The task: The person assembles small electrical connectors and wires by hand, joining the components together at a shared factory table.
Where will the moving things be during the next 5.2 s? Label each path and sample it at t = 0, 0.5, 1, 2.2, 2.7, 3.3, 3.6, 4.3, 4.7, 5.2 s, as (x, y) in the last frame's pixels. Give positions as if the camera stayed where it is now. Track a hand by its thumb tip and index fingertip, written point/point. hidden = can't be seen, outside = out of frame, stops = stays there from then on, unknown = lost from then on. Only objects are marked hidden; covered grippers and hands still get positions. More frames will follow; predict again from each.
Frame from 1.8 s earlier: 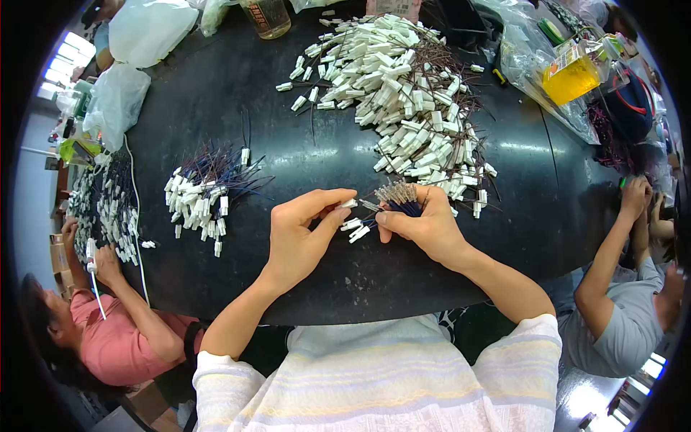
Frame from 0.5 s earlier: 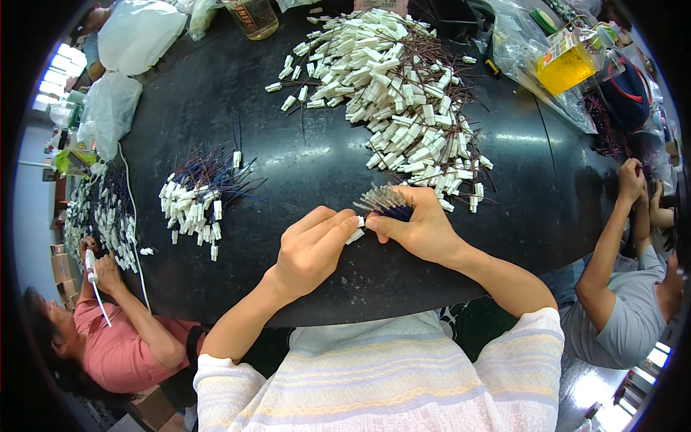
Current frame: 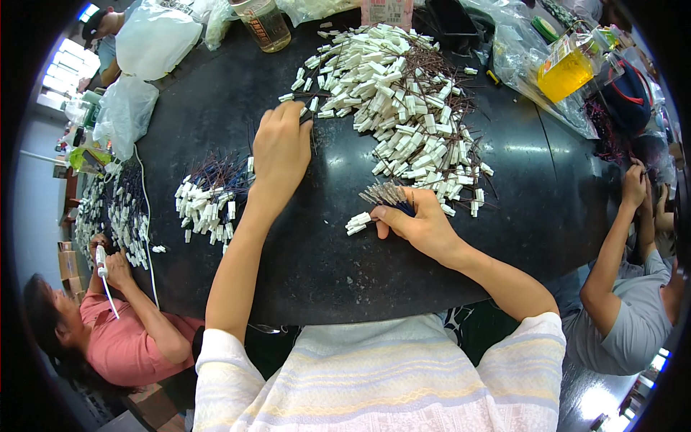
white connector with brown wire: (302, 111) (337, 199) (352, 218) (360, 220) (355, 221) hidden hidden hidden hidden hidden
white connector with brown wire: (326, 113) (326, 113) (326, 113) (330, 148) (341, 214) (358, 216) (360, 220) (361, 220) (361, 227) hidden
white connector with brown wire: (314, 105) (314, 105) (314, 105) (314, 105) (314, 105) (314, 105) (314, 105) (314, 105) (314, 105) (307, 130)
left hand: (308, 124)/(303, 111) (334, 203)/(336, 195) (350, 222)/(353, 210) (326, 153)/(325, 146) (340, 220)/(340, 211) (347, 228)/(350, 217) (348, 230)/(351, 220) (351, 225)/(357, 218) (318, 151)/(329, 138) (304, 135)/(307, 121)
right hand: (376, 215)/(378, 221) (381, 222)/(381, 230) (380, 228)/(379, 233) (379, 222)/(382, 223) (376, 227)/(377, 223) (378, 215)/(378, 212) (374, 220)/(375, 220) (372, 219)/(376, 220) (378, 227)/(379, 222) (377, 214)/(377, 213)

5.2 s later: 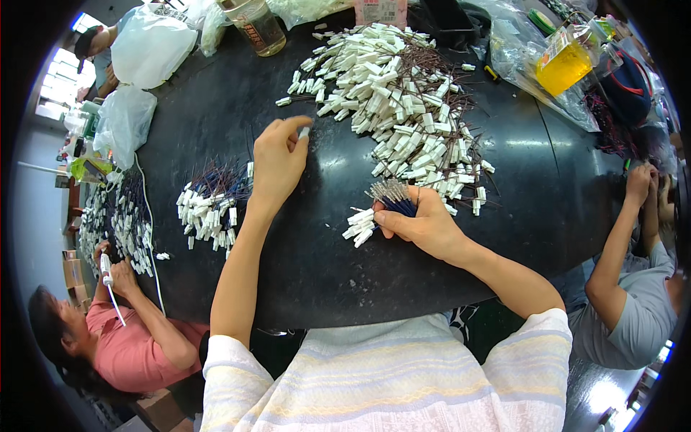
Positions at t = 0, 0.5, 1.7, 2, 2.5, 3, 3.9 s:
bundle of blue wires: (394, 198) (394, 206) (397, 211) (401, 206) (396, 209) (386, 221) (394, 204)
white connector with brown wire: (304, 133) (317, 190) (359, 223) (361, 220) (358, 218) hidden hidden
left hand: (302, 138)/(304, 124) (318, 184)/(318, 188) (352, 216)/(357, 215) (352, 216)/(359, 218) (346, 209)/(354, 217) (374, 232)/(373, 200) (234, 181)/(226, 147)
right hand: (377, 217)/(378, 215) (375, 221)/(376, 219) (379, 226)/(379, 219) (379, 224)/(380, 218) (375, 226)/(377, 222) (376, 234)/(373, 224) (382, 221)/(376, 212)

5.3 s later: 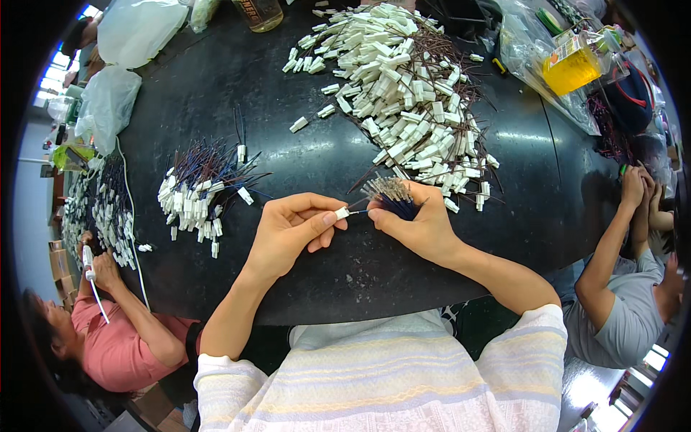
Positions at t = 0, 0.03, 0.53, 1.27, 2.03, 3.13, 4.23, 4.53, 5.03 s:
white connector with brown wire: (341, 214) (344, 215) (347, 215) (351, 221) (356, 229) (363, 235) (374, 240) hidden hidden
white connector with brown wire: (299, 124) (299, 124) (299, 124) (345, 203) (355, 212) (357, 217) (365, 232) hidden hidden
white connector with brown wire: (326, 111) (326, 111) (326, 111) (326, 111) (326, 111) (338, 198) (361, 214) (364, 204) (356, 209)
white connector with brown wire: hidden hidden hidden hidden hidden (349, 176) (349, 176) (347, 174) (347, 199)
left hand: (333, 212)/(342, 205) (336, 214)/(345, 208) (329, 188)/(333, 178) (342, 208)/(347, 193) (346, 216)/(339, 212) (328, 197)/(339, 188) (353, 217)/(358, 206) (341, 173)/(344, 163) (340, 207)/(343, 195)

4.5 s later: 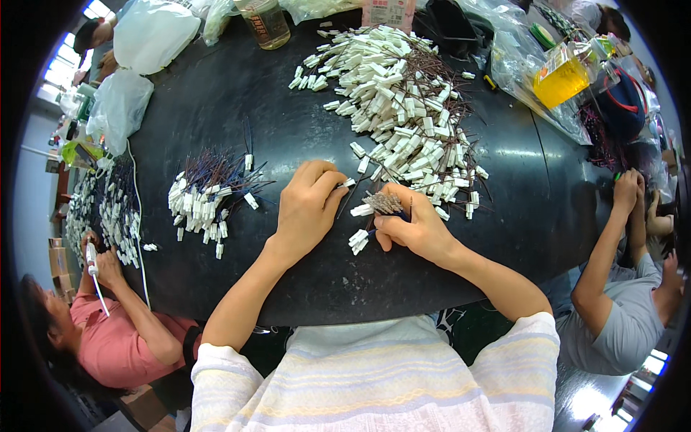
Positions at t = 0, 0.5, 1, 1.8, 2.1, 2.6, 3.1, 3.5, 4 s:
white connector with brown wire: (348, 184) (347, 206) (349, 212) (355, 217) (351, 210) hidden hidden hidden hidden
white connector with brown wire: (364, 164) (364, 164) (364, 164) (364, 164) (364, 164) (364, 164) (364, 164) (353, 187) (331, 209)
left hand: (342, 182)/(345, 173) (340, 213)/(344, 202) (336, 216)/(342, 203) (343, 221)/(348, 211) (346, 223)/(345, 202) (309, 223)/(312, 218) (305, 169)/(314, 154) (348, 194)/(343, 188) (205, 157)/(200, 146)

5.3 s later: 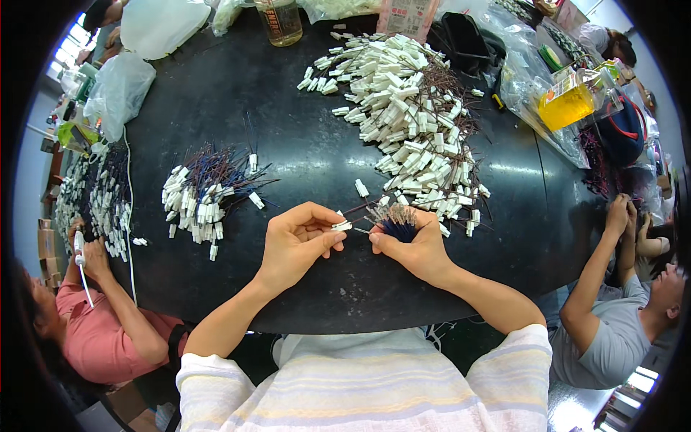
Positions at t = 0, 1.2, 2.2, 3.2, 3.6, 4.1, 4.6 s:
bundle of blue wires: (396, 222) (384, 224) (385, 229) (390, 221) (390, 223) (389, 222) (382, 231)
white connector with brown wire: (341, 227) (355, 249) (356, 260) (354, 250) hidden hidden hidden
white connector with brown wire: hidden (334, 214) (358, 238) (351, 243) (352, 246) hidden hidden
white connector with brown wire: hidden hidden (389, 205) (314, 213) (334, 231) (342, 238) (351, 242)
left hand: (340, 235)/(341, 222) (329, 224)/(331, 209) (341, 241)/(353, 231) (314, 219)/(320, 204) (332, 237)/(334, 228) (335, 244)/(341, 234) (344, 245)/(350, 236)
right hand: (373, 237)/(373, 231) (372, 237)/(373, 241) (368, 243)/(368, 245) (372, 242)/(374, 238) (373, 243)/(370, 236) (373, 242)/(370, 235) (368, 246)/(368, 243)

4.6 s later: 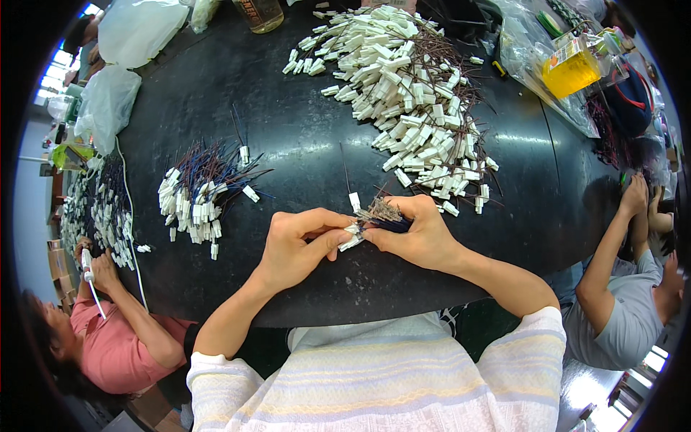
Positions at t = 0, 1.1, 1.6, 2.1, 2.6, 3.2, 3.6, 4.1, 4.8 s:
bundle of blue wires: (384, 215) (389, 209) (385, 210) (381, 204) (390, 194) stops
white connector with brown wire: (355, 202) (343, 215) (354, 227) (348, 219) (351, 215) hidden hidden hidden hidden
white connector with brown wire: hidden hidden hidden hidden (360, 116) (338, 198) (345, 205) (355, 216) (353, 221)
left hand: (345, 232)/(351, 223) (331, 220)/(334, 212) (343, 228)/(350, 220) (340, 198)/(344, 179) (354, 123)/(349, 116) (327, 201)/(330, 193) (327, 207)/(336, 195) (331, 224)/(347, 208) (335, 195)/(336, 180)
right hand: (370, 232)/(371, 228) (372, 225)/(375, 226) (372, 225)/(374, 225) (370, 220)/(371, 223) (376, 217)/(376, 216) (368, 212)/(370, 211) (370, 212)/(371, 209) (371, 220)/(372, 214) (376, 218)/(371, 220)

